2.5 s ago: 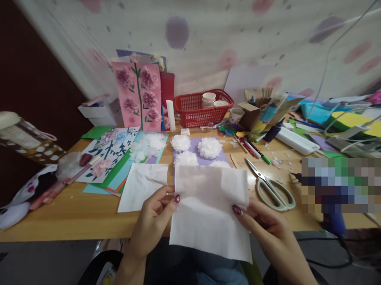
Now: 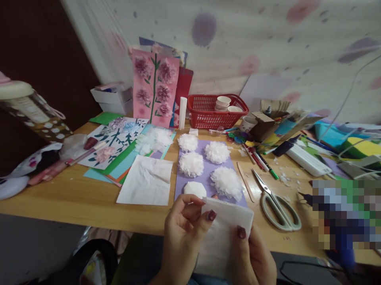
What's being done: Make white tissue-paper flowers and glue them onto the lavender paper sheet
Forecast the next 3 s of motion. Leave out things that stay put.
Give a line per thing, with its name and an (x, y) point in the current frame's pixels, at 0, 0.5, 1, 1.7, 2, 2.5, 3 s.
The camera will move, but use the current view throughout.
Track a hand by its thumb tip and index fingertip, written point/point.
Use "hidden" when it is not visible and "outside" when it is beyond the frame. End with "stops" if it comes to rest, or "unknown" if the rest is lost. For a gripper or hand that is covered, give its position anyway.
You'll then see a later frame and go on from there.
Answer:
white tissue paper sheet: (221, 237) (219, 237) (218, 247) (213, 244) (216, 239) (212, 224) (209, 213)
left hand: (216, 206)/(201, 206) (211, 201)/(202, 210) (212, 204)/(199, 200) (205, 198)/(192, 196) (214, 221)/(195, 198) (203, 217)/(191, 215) (200, 211)/(196, 188)

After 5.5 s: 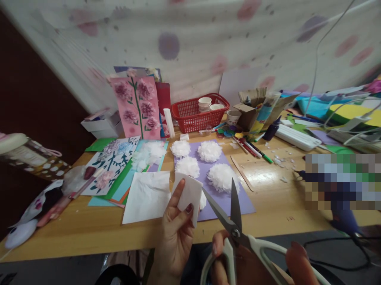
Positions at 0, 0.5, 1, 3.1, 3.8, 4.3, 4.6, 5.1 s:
white tissue paper sheet: (188, 198) (190, 197) (199, 205) (203, 211) (208, 208) (205, 206) (213, 211) (212, 210)
scissors with pale green handles: hidden hidden (251, 252) (261, 255) (257, 252) (255, 250) (257, 249) (259, 249)
left hand: (193, 202)/(180, 183) (189, 199)/(183, 185) (204, 215)/(197, 200) (213, 220)/(184, 180) (218, 219)/(191, 179) (213, 218)/(189, 179) (219, 225)/(195, 182) (220, 225)/(192, 181)

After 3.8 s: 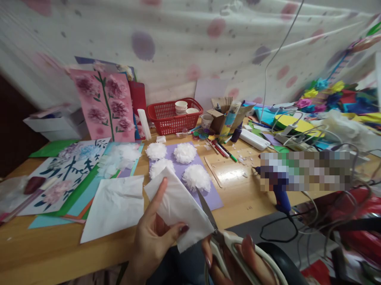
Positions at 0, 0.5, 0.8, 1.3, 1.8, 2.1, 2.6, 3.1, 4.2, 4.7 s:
white tissue paper sheet: (179, 208) (177, 207) (184, 211) (183, 210) (187, 212) (186, 213) (186, 215) (187, 215) (187, 217) (187, 219)
scissors with pale green handles: (220, 241) (219, 240) (220, 239) (221, 238) (222, 239) (219, 239) (216, 235) (218, 231) (209, 227) (208, 225)
left hand: (187, 217)/(164, 181) (182, 217)/(163, 182) (188, 223)/(168, 184) (189, 223)/(165, 183) (193, 228)/(167, 184) (197, 231)/(177, 187) (194, 232)/(174, 188) (194, 233)/(176, 189) (181, 213)/(182, 195) (182, 214)/(181, 196)

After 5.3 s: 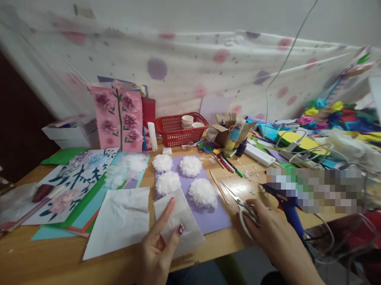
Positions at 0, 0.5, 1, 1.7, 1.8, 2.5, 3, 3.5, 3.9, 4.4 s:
white tissue paper sheet: (179, 222) (185, 229) (203, 239) (210, 251) (208, 253) (202, 243) (203, 241) (205, 238) (204, 233) (205, 230)
left hand: (180, 222)/(172, 202) (183, 228)/(177, 204) (200, 255)/(199, 222) (195, 258)/(211, 270) (192, 258)/(206, 269) (187, 258)/(199, 265) (185, 259)/(199, 266) (186, 263)/(200, 259) (188, 250)/(186, 224) (195, 232)/(193, 239)
right hand: (243, 212)/(244, 208) (246, 212)/(237, 195) (209, 264)/(190, 250) (207, 242)/(196, 231) (208, 237)/(198, 224) (211, 232)/(201, 213) (214, 231)/(203, 212) (227, 229)/(212, 217) (207, 236)/(204, 206) (207, 233)/(203, 213)

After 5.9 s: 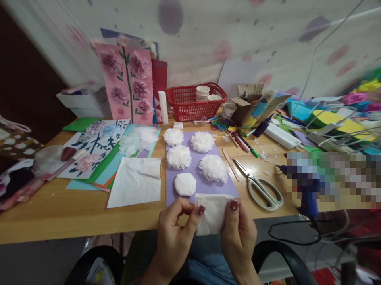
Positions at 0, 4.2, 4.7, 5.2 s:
white tissue paper sheet: (213, 214) (196, 168) (201, 172) (205, 191)
left hand: (201, 205)/(196, 220) (187, 174)/(184, 168) (195, 176)/(189, 172) (198, 197)/(196, 197)

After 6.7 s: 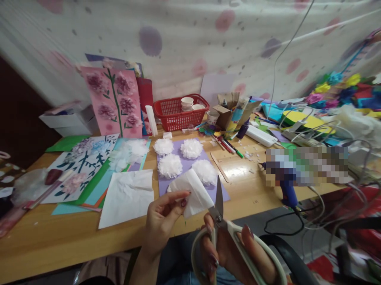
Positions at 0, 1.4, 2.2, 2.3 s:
white tissue paper sheet: (190, 193) (189, 193) (200, 205) (199, 205)
left hand: (185, 201)/(186, 194) (184, 201)/(182, 195) (194, 212)/(195, 203) (193, 211)/(193, 201)
right hand: (243, 226)/(206, 234) (235, 224)/(206, 235) (248, 226)/(208, 226) (246, 225)/(206, 223)

